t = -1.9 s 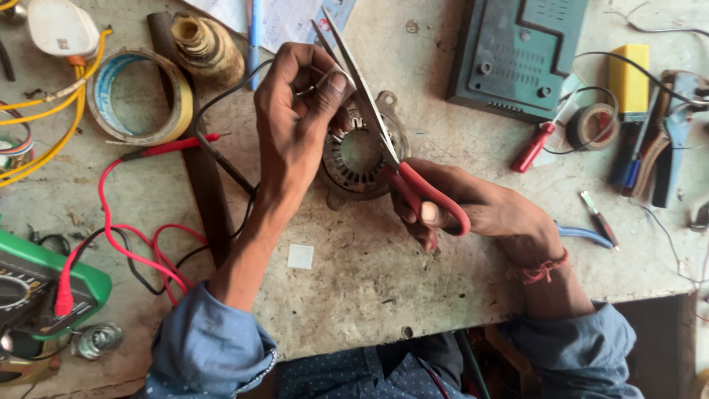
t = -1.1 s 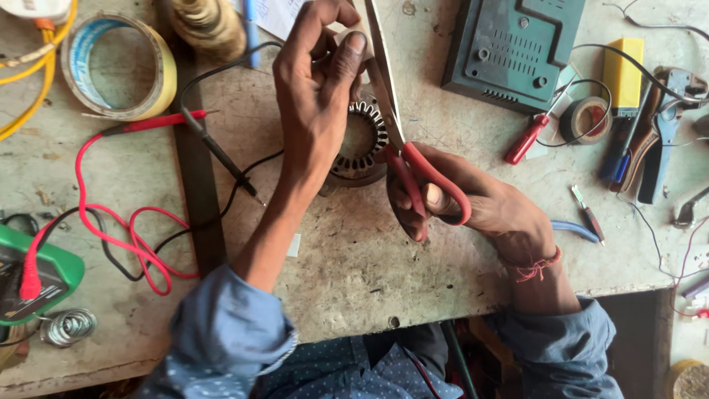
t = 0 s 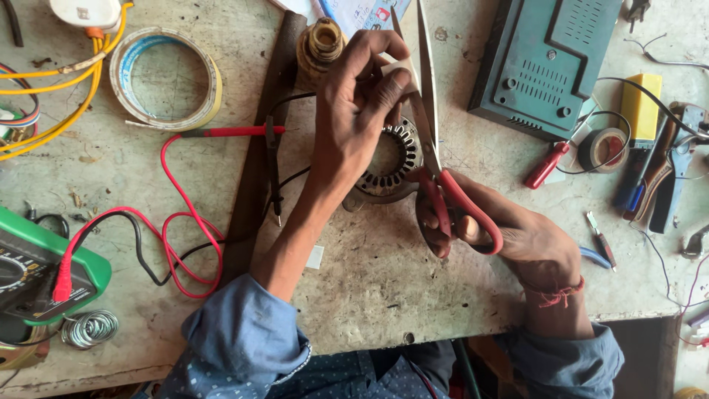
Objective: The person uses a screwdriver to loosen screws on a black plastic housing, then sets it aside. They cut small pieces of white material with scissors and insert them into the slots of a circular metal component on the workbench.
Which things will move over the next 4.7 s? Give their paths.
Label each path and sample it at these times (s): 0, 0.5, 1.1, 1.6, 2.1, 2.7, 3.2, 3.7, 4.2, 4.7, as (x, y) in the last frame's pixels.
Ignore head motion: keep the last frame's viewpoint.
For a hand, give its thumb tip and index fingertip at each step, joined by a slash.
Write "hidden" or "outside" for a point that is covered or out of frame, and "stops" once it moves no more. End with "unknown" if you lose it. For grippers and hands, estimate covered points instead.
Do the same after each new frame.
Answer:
red-handled scissors: (431, 158) (431, 154) (430, 155) (435, 162) (441, 158) (445, 163) stops
small white insulation piece: (399, 73) (402, 76) (396, 76) (406, 78) (406, 79) (415, 85) (418, 84) stops
left hand: (409, 70)/(407, 57) (410, 72)/(408, 56) (405, 70)/(402, 59) (418, 78)/(413, 65) (413, 77)/(412, 65) (421, 80)/(419, 72) (423, 76)/(421, 66) (421, 76)/(422, 68) stops
right hand: (470, 232)/(418, 180) (460, 219)/(419, 175) (449, 217)/(419, 197) (473, 230)/(420, 182) (490, 228)/(425, 193) (511, 216)/(425, 190) (528, 215)/(421, 190) (528, 221)/(425, 198) (529, 220)/(423, 193) (511, 217)/(425, 194)

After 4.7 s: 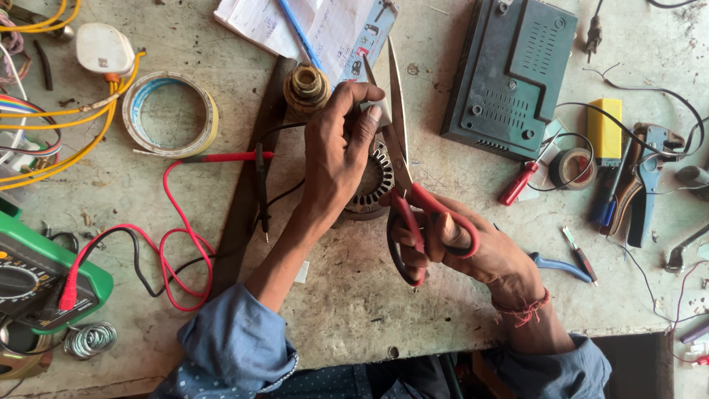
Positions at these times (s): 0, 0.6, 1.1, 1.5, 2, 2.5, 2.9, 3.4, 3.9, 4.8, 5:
red-handled scissors: (401, 175) (400, 179) (402, 178) (403, 178) (404, 179) (412, 168) (408, 173) (431, 156) (444, 148) (416, 175) (413, 176)
small white insulation piece: (377, 112) (381, 115) (382, 116) (383, 116) (380, 106) (380, 114) (381, 121) (388, 121) (392, 138) (388, 125) (384, 128)
left hand: (378, 107)/(382, 100) (383, 110)/(386, 102) (383, 111)/(385, 104) (377, 105)/(386, 102) (380, 108)/(385, 89) (382, 112)/(389, 101) (394, 117)/(389, 118) (405, 124)/(405, 111) (408, 139)/(412, 134) (388, 122)/(395, 119) (382, 114)/(387, 112)
right hand: (448, 223)/(389, 208) (449, 237)/(384, 215) (441, 235)/(393, 202) (446, 237)/(394, 201) (438, 240)/(388, 200) (427, 222)/(400, 189) (425, 241)/(398, 192) (434, 216)/(408, 177) (436, 206)/(416, 165) (442, 233)/(404, 192) (440, 240)/(402, 193)

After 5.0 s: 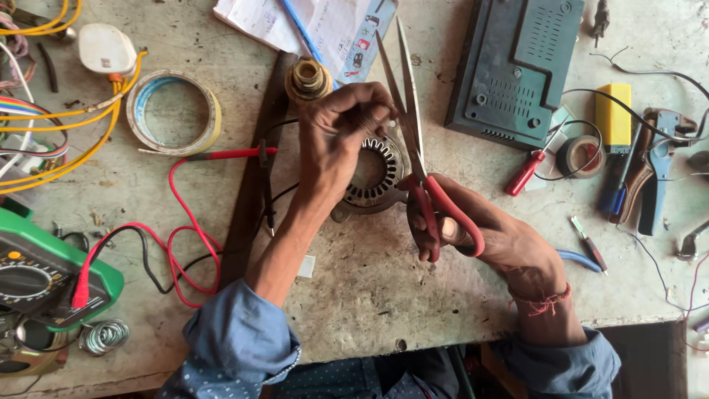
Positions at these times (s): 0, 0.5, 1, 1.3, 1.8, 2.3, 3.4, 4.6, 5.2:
red-handled scissors: (418, 167) (412, 168) (408, 180) (406, 178) (406, 175) (405, 175) (405, 171) (429, 158) (424, 160)
small white insulation piece: (387, 120) (381, 114) (374, 101) (374, 101) (373, 100) (372, 100) (371, 99) (377, 109) (379, 113)
left hand: (384, 105)/(390, 104) (380, 102)/(393, 99) (376, 101)/(377, 87) (377, 102)/(378, 86) (377, 100)/(378, 90) (376, 101)/(377, 89) (375, 99)/(377, 87) (398, 113)/(389, 106) (397, 109)/(396, 103)
right hand: (446, 231)/(407, 185) (438, 229)/(404, 187) (444, 241)/(398, 201) (429, 238)/(403, 216) (418, 231)/(396, 209) (415, 230)/(397, 210) (409, 231)/(394, 204) (454, 223)/(410, 178) (449, 225)/(408, 180)

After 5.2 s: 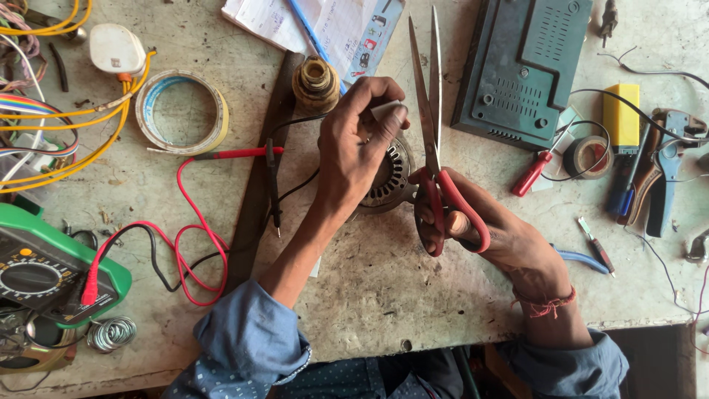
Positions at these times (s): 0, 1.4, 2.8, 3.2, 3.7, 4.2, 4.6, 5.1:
red-handled scissors: (432, 160) (423, 170) (418, 175) stops
small white insulation piece: (387, 112) (393, 113) (384, 95) stops
left hand: (405, 108)/(404, 102) (391, 103)/(401, 100) (399, 101)/(388, 84) stops
right hand: (458, 224)/(415, 180) (443, 232)/(408, 193) (431, 238)/(409, 209) (426, 239)/(410, 210) (425, 237)/(410, 209) (422, 234)/(408, 203) (417, 236)/(408, 205) (419, 228)/(409, 203)

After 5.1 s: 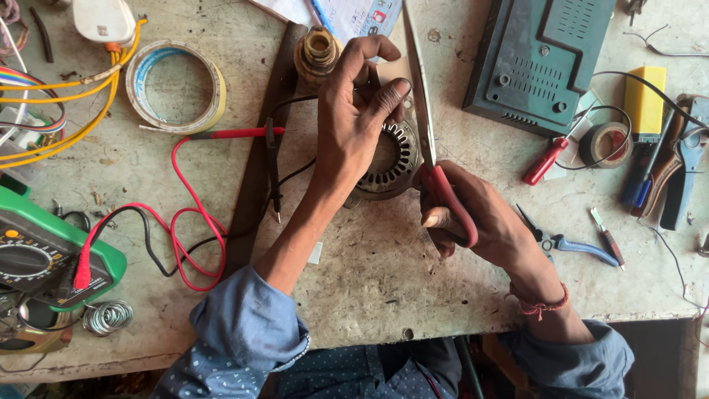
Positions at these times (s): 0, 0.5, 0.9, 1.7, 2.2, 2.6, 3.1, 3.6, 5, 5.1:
red-handled scissors: (429, 156) (455, 140) (432, 165) stops
small white insulation piece: (394, 71) (413, 88) (394, 70) stops
left hand: (409, 80)/(400, 60) (417, 88)/(422, 79) (402, 79)/(393, 65) (403, 79)/(392, 61) stops
right hand: (429, 218)/(417, 191) (464, 206)/(427, 165) (443, 222)/(416, 183) (427, 233)/(418, 200) (425, 227)/(421, 198) (423, 227)/(419, 190) (420, 227)/(419, 190) (426, 222)/(422, 188) (435, 212)/(430, 190) (434, 206)/(430, 193)

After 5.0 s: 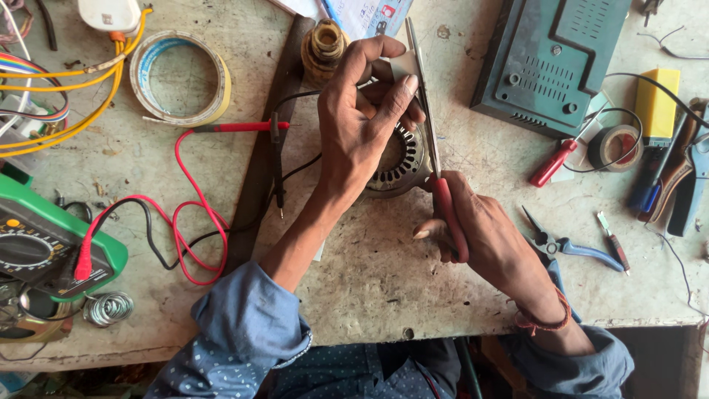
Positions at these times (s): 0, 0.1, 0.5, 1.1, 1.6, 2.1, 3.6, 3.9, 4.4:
red-handled scissors: (435, 165) (436, 165) (485, 125) (576, 63) (590, 63) stops
small white insulation piece: (404, 65) (405, 65) (414, 67) (427, 90) (475, 149) (478, 149) (487, 144) (479, 151) hidden
left hand: (412, 80)/(403, 53) (411, 78)/(403, 52) (411, 81)/(412, 48) (428, 95)/(434, 74) (442, 151)/(477, 122) (447, 155)/(489, 124) (483, 145)/(479, 135) (469, 147)/(479, 130) (461, 138)/(468, 130)
right hand: (440, 212)/(436, 190) (440, 206)/(436, 193) (459, 174)/(488, 138) (588, 123)/(613, 102) (486, 151)/(496, 134) (490, 150)/(497, 142) (491, 151)/(499, 147) (485, 154)/(492, 153) (471, 164)/(461, 167)

